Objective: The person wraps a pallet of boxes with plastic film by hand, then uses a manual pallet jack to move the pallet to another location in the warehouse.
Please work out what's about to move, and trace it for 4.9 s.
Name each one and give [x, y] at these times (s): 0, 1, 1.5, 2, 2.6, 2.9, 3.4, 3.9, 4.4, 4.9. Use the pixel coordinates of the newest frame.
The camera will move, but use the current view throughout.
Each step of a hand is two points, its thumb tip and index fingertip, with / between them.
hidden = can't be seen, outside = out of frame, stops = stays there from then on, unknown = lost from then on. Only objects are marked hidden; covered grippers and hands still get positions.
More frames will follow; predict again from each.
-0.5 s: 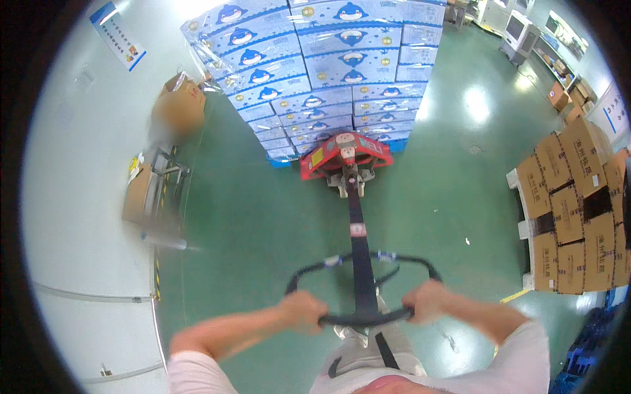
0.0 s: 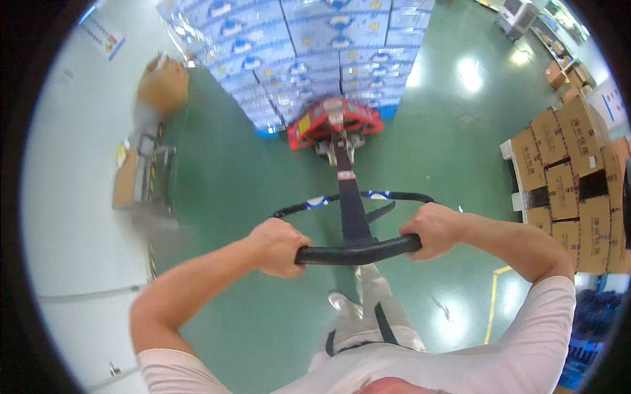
red manual pallet jack: [337, 129] [332, 136] [336, 132] [335, 133] [334, 129] [336, 129] [336, 130] [334, 148] [331, 209] [308, 230]
film-wrapped pallet of blue boxes: [311, 47] [311, 47] [311, 47] [311, 47] [311, 47] [311, 47] [311, 47] [294, 36] [293, 81] [249, 111]
left hand: [297, 276]/[295, 270] [328, 324]/[326, 320] [314, 312]/[311, 305] [313, 305]/[310, 298] [324, 313]/[322, 308] [332, 316]/[328, 310] [322, 299]/[319, 291] [331, 306]/[328, 300] [332, 294]/[327, 285] [321, 305]/[318, 296]
right hand: [404, 275]/[398, 264] [388, 316]/[388, 309] [403, 301]/[404, 292] [402, 295]/[401, 285] [397, 305]/[397, 295] [402, 306]/[401, 297] [406, 289]/[407, 277] [390, 294]/[395, 284] [397, 275]/[401, 260] [390, 292]/[393, 278]

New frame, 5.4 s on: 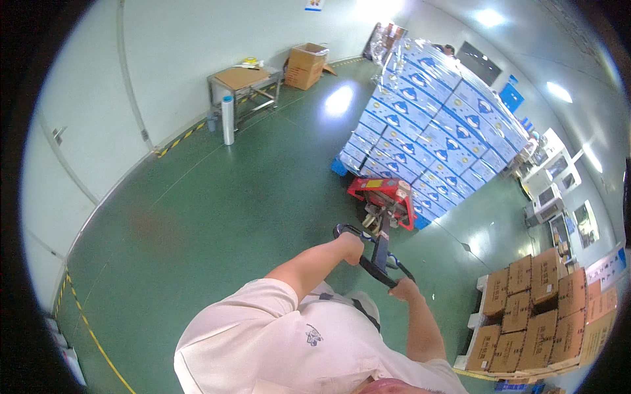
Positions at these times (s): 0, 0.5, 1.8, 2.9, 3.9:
red manual pallet jack: [386, 203] [402, 196] [430, 167] [441, 186] [435, 192]
film-wrapped pallet of blue boxes: [426, 130] [441, 129] [458, 125] [458, 146] [471, 162]
left hand: [352, 259]/[349, 256] [342, 251]/[339, 247] [462, 120]/[452, 113] [436, 96]/[431, 98] [441, 121]/[428, 122]
right hand: [389, 293]/[394, 288] [384, 286]/[387, 285] [422, 252]/[432, 254] [466, 277]/[465, 283] [500, 309]/[497, 315]

